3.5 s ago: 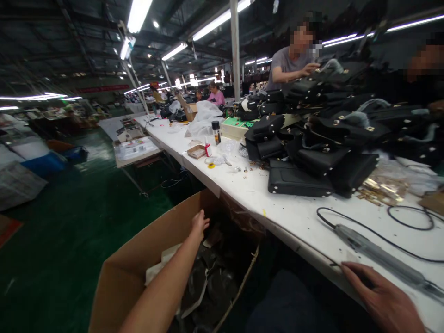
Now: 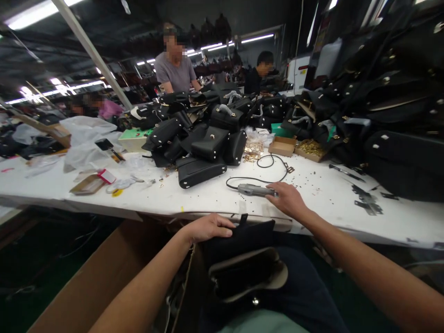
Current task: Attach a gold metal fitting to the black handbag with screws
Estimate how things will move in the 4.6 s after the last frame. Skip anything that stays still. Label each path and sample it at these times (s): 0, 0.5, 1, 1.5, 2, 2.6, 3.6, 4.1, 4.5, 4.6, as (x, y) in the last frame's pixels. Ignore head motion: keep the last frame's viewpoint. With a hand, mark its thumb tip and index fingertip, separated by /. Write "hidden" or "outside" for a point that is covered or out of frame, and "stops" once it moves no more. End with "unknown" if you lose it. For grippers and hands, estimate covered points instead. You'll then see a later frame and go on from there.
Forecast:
black handbag: (244, 264) (233, 257) (229, 270) (241, 249) (243, 246) (244, 243) (242, 213) (241, 215) (234, 235) (234, 237)
gold metal fitting: hidden hidden hidden hidden hidden hidden hidden (257, 154) (237, 193) (238, 195)
left hand: (233, 236)/(239, 236) (232, 232)/(235, 222) (232, 226)/(236, 223) (239, 226)/(246, 223) unknown
right hand: (268, 196)/(266, 189) (238, 221)/(237, 216) (238, 227)/(237, 225) (246, 214)/(246, 209) (284, 223)/(281, 221) (261, 218)/(261, 215) (258, 156)/(258, 158) (256, 152)/(257, 157) (237, 189)/(240, 193) (237, 191)/(240, 196)

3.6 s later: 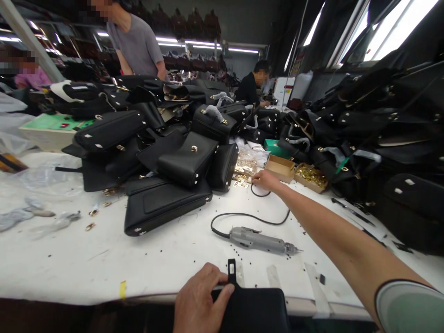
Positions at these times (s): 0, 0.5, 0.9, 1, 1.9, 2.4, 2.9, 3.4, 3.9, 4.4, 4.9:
black handbag: (250, 313) (248, 320) outside outside outside (240, 316) (239, 318) (248, 322) (250, 330) outside outside
gold metal fitting: hidden (255, 181) (237, 261) (238, 266) (243, 272) (243, 272) hidden hidden hidden (235, 266) (233, 275)
right hand: (254, 181)/(253, 182) (256, 178)/(255, 183) (238, 254)/(241, 260) (237, 260)/(241, 267) (255, 287)/(245, 285) (251, 272)/(242, 275) (260, 274)/(251, 277) (254, 278)/(250, 277) (256, 281)/(251, 283) (242, 270)/(239, 273) (237, 272)/(234, 275)

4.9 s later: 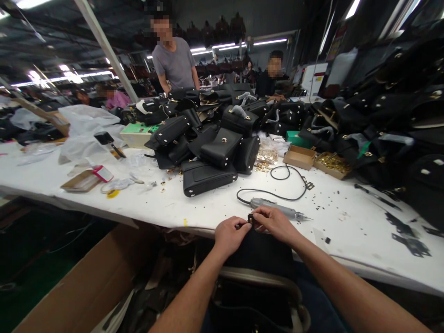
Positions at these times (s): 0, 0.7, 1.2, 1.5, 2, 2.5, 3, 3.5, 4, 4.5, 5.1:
black handbag: (257, 277) (259, 274) (258, 279) (258, 278) (254, 279) (251, 269) (253, 260) (253, 280) stops
left hand: (248, 224)/(249, 225) (249, 219)/(253, 218) (249, 219)/(252, 221) (249, 219)/(252, 222) (248, 220)/(250, 223) (252, 219)/(248, 222) (247, 220)/(247, 224) (247, 226)/(249, 224) (252, 232)/(252, 226) stops
right hand: (253, 216)/(252, 220) (251, 218)/(251, 219) (251, 217)/(251, 221) (252, 217)/(251, 222) (252, 217)/(249, 221) (251, 218)/(249, 220) (251, 219)/(249, 220) (251, 220)/(250, 222) (254, 221)/(251, 218) (252, 225)/(252, 222) (255, 228)/(251, 221)

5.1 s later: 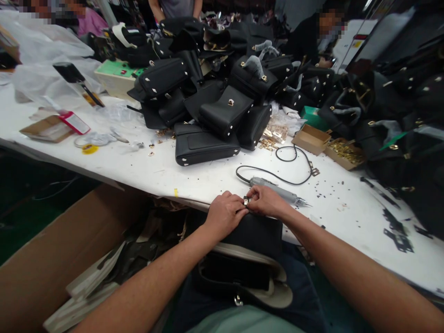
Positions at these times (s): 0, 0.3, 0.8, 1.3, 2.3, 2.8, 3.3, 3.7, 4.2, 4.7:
black handbag: (241, 257) (245, 255) (245, 260) (244, 259) (242, 259) (243, 254) (244, 257) (246, 261) (252, 247) (256, 229)
right hand: (251, 207)/(247, 199) (251, 207)/(248, 199) (252, 209)/(247, 200) (248, 207)/(247, 199) (250, 208)/(248, 198) (251, 207)/(248, 198) (248, 204)/(248, 200) (248, 199)/(249, 200) (256, 193)/(253, 190) (316, 169)/(315, 168)

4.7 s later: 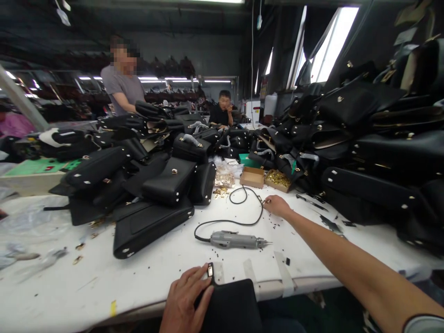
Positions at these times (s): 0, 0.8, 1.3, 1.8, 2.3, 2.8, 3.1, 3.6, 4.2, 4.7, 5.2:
black handbag: (229, 310) outside outside outside outside outside outside outside outside (227, 332) (228, 321)
gold metal fitting: (210, 271) (211, 276) (210, 276) (211, 280) (211, 282) (211, 282) (211, 278) (210, 274) (214, 274) (213, 270) (212, 270)
gold metal backing plate: (264, 203) (222, 254) (210, 263) (209, 272) (209, 272) (209, 271) stops
right hand: (265, 204)/(265, 203) (227, 258)/(229, 256) (214, 269)/(210, 261) (210, 269)/(211, 266) (210, 268)/(212, 268) (211, 268)/(212, 268) (213, 267)/(212, 271) (213, 266)/(212, 270) (213, 264)/(210, 269) (237, 246)/(234, 233) (252, 246)/(247, 234)

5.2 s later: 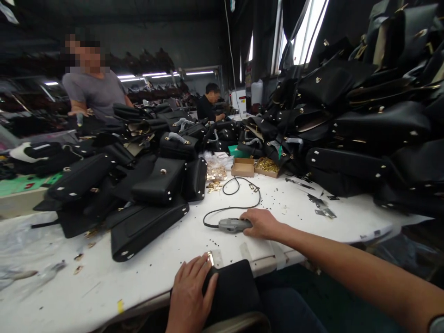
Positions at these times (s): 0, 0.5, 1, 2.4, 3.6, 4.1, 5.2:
black handbag: (229, 298) (226, 310) (230, 313) (232, 299) outside stops
gray electric screwdriver: (239, 225) (240, 226) (265, 179) (294, 182) (221, 219) stops
right hand: (246, 231)/(241, 221) (245, 230)/(241, 222) (265, 178)/(263, 182) (284, 177)/(286, 182) (202, 224)/(209, 228) stops

